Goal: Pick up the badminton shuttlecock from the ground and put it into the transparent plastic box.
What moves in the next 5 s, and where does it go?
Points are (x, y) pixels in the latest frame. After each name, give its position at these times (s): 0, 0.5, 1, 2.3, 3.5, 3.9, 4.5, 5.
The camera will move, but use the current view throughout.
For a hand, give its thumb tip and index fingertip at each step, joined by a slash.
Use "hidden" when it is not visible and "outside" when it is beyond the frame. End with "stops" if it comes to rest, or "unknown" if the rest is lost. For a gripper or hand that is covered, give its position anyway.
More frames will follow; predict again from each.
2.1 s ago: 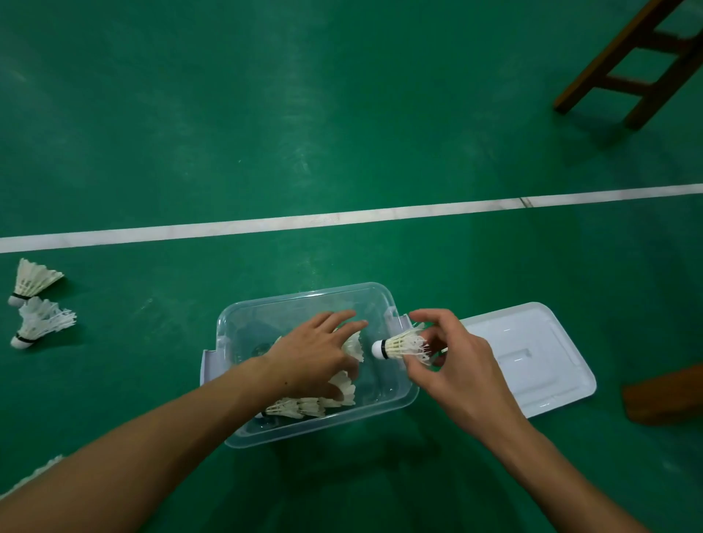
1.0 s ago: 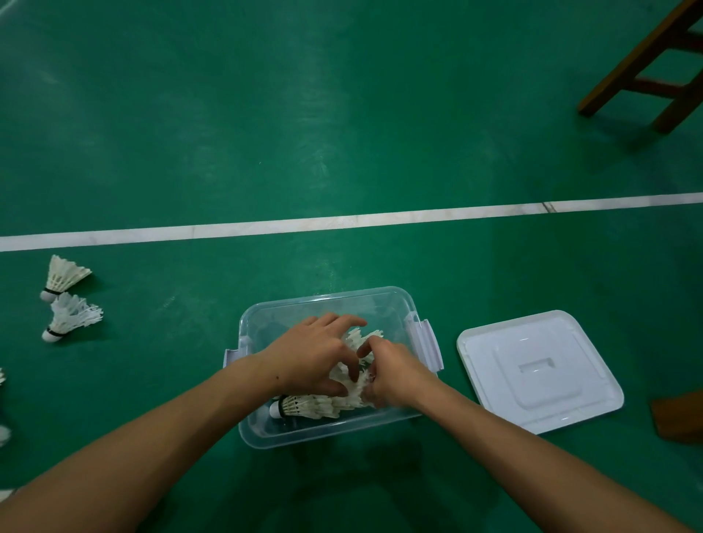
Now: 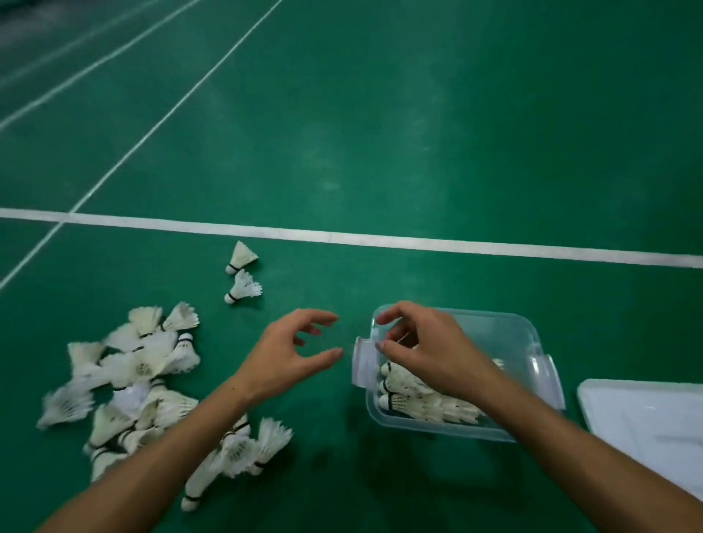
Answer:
white feather shuttlecock: (269, 444) (269, 444) (261, 434) (402, 337) hidden hidden hidden hidden
white feather shuttlecock: (236, 453) (236, 453) (227, 439) (358, 337) (426, 324) (426, 334) (425, 342) hidden
cream feather shuttlecock: hidden (213, 414) (221, 413) (373, 349) (391, 298) (383, 300) (420, 316) (466, 330)
left hand: (341, 353)/(336, 321) (220, 448)/(224, 395) (230, 418)/(229, 413) (365, 332)/(362, 331) (398, 281)/(394, 286) (382, 306)/(379, 293) (421, 329)/(424, 298) (419, 334)/(426, 308)
right hand: (378, 342)/(378, 324) (256, 420)/(255, 397) (260, 430)/(252, 399) (413, 338)/(416, 335) (433, 337)/(448, 325) (437, 344)/(449, 338) (448, 341)/(462, 320) (469, 342)/(488, 331)

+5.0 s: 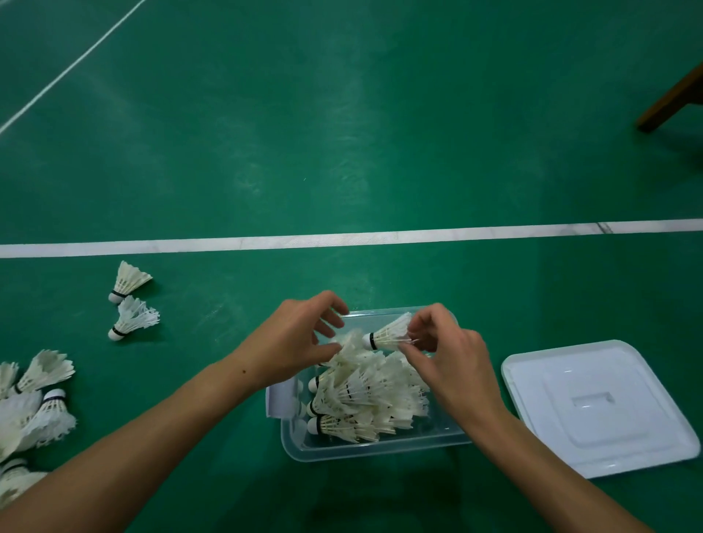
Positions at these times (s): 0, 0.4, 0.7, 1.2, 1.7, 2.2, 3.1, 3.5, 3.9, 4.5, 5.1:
cream feather shuttlecock: (390, 334) (372, 343) (365, 346) hidden hidden hidden hidden hidden hidden hidden hidden
white feather shuttlecock: outside outside outside outside outside outside (139, 491) (316, 357) (407, 330) (366, 349) (388, 342)
cream feather shuttlecock: hidden hidden hidden hidden (59, 525) (59, 525) (66, 502) (229, 351) (325, 309) (319, 312) (367, 308)
cream feather shuttlecock: hidden hidden hidden hidden outside outside outside (216, 418) (316, 355) (313, 357) (351, 342)
left hand: (342, 346)/(346, 315) (357, 363)/(366, 320) (361, 366)/(364, 324) (246, 357)/(231, 325) outside/(4, 499) outside outside/(78, 497) (248, 423)/(242, 345) (339, 368)/(331, 303) (338, 367)/(328, 301) (371, 363)/(382, 302)
right hand: (396, 346)/(412, 332) (379, 352)/(391, 340) (375, 356)/(390, 338) (285, 354)/(295, 317) (96, 503)/(97, 464) outside (136, 498)/(131, 461) (332, 373)/(344, 342) (421, 341)/(433, 320) (385, 349)/(391, 326) (390, 351)/(386, 318)

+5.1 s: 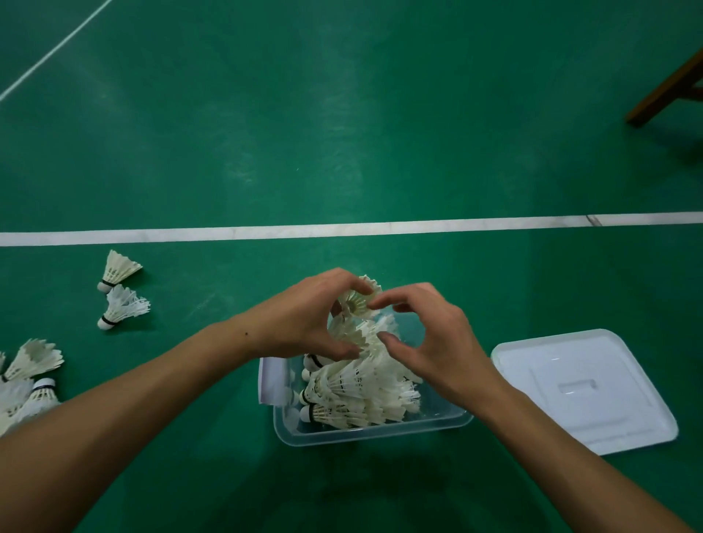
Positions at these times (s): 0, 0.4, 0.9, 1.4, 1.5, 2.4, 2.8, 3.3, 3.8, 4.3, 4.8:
cream feather shuttlecock: (358, 297) (392, 300) (397, 329) (382, 332) (382, 332) (424, 320) (417, 321) (390, 329) (394, 335) hidden hidden
cream feather shuttlecock: (343, 330) (341, 328) (333, 329) (344, 332) (348, 330) (368, 333) (368, 333) (361, 335) (357, 340) hidden hidden
left hand: (362, 350)/(374, 290) (360, 344)/(377, 275) (346, 348)/(357, 289) (349, 352)/(360, 282) (356, 349)/(367, 276) (374, 346)/(383, 306) (372, 344)/(381, 305) (370, 345)/(378, 311) (369, 329)/(367, 298) (149, 392)/(132, 354) outside
right hand: (381, 338)/(377, 306) (400, 318)/(413, 287) (405, 343)/(416, 322) (397, 343)/(405, 321) (410, 340)/(417, 316) (429, 332)/(441, 307) (424, 333)/(436, 303) (399, 337)/(405, 307) (412, 322)/(421, 299) (201, 369)/(208, 334) (32, 487)/(36, 455)

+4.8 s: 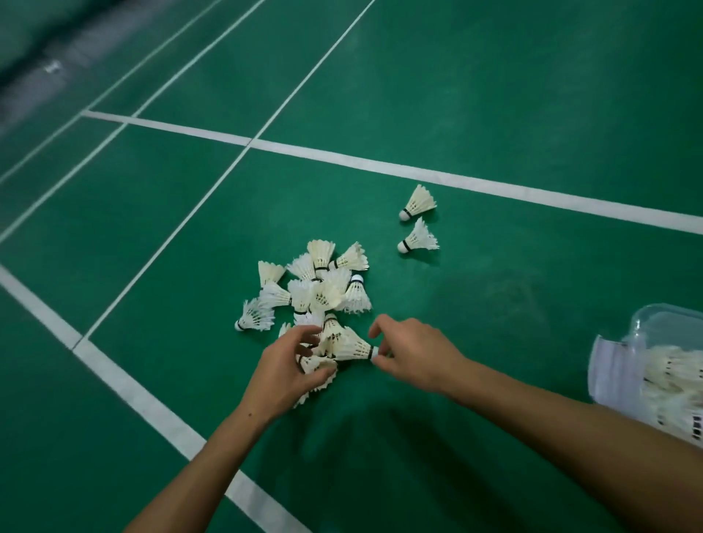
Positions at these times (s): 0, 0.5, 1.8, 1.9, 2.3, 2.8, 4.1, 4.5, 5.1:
cream feather shuttlecock: (353, 346) (345, 340) outside outside outside outside hidden outside outside
cream feather shuttlecock: (317, 370) (326, 361) outside outside outside outside outside outside outside
cream feather shuttlecock: hidden (310, 369) (702, 381) outside outside outside outside outside outside
left hand: (336, 370)/(323, 332) (325, 345)/(324, 321) outside outside outside outside outside outside outside
right hand: (372, 356)/(373, 333) (363, 347)/(341, 318) outside outside outside outside outside outside outside

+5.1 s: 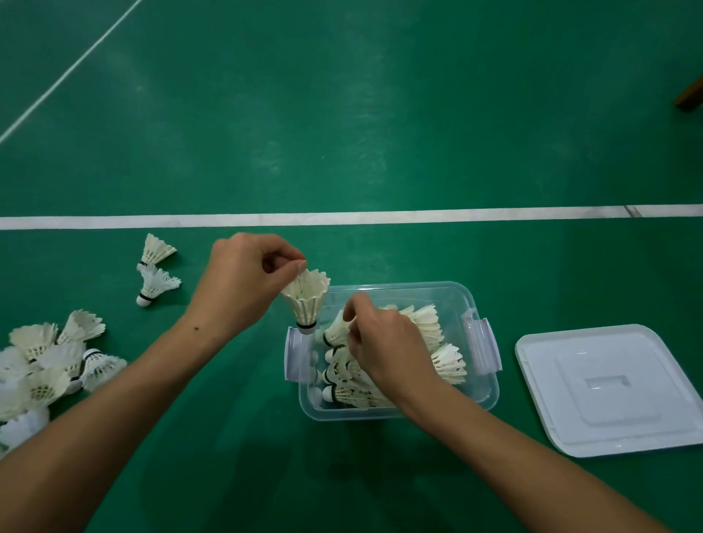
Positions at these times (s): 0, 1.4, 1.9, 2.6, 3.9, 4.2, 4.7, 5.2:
cream feather shuttlecock: (306, 298) (344, 316) (347, 331) hidden hidden hidden hidden hidden
white feather shuttlecock: (102, 369) (102, 369) (102, 369) (102, 369) (120, 358) (180, 314) (373, 289) (361, 323)
white feather shuttlecock: hidden hidden hidden outside (22, 359) (49, 333) (222, 279) (278, 284)
cream feather shuttlecock: (46, 387) (46, 387) (46, 387) (46, 387) (40, 387) (71, 368) (236, 308) (281, 315)
left hand: (301, 262)/(302, 260) (339, 261)/(333, 268) (333, 283)/(328, 286) (172, 350)/(157, 318) (71, 373)/(51, 366) (106, 360)/(91, 349) (265, 321)/(253, 298) (306, 332)/(298, 308)
right hand: (362, 328)/(354, 317) (353, 322)/(359, 315) (353, 343)/(364, 317) (237, 331)/(240, 297) (125, 359)/(128, 340) (188, 318)/(190, 292) (383, 291)/(393, 260) (360, 332)/(364, 300)

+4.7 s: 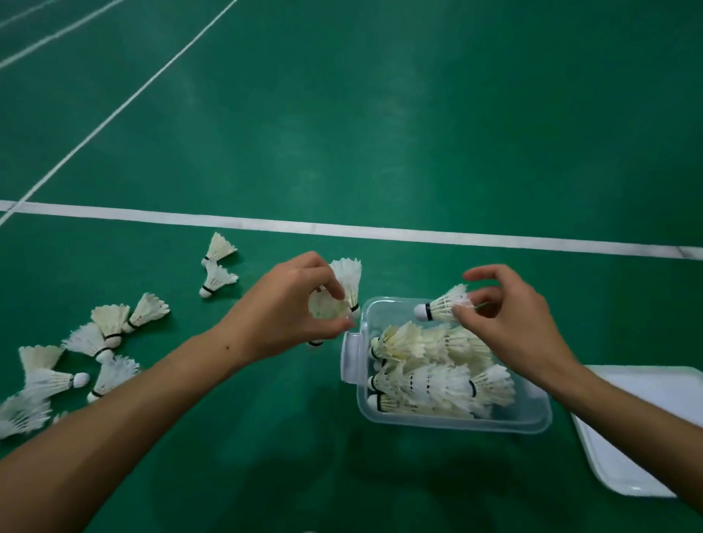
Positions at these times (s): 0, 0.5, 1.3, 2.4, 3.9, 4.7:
white feather shuttlecock: (445, 306) (420, 337) hidden hidden hidden hidden
white feather shuttlecock: (346, 282) (385, 292) (448, 308) (462, 328) (466, 329) hidden
cream feather shuttlecock: (325, 310) (359, 321) (408, 318) (416, 319) (427, 336) hidden
left hand: (354, 324)/(340, 302) (386, 339)/(375, 316) (426, 344)/(429, 318) (442, 342)/(446, 275) (435, 348)/(430, 324) (408, 303)/(387, 274)
right hand: (455, 309)/(466, 281) (420, 346)/(425, 316) (439, 326)/(439, 291) (461, 351)/(470, 310) (466, 346)/(474, 338) (444, 316)/(453, 302)

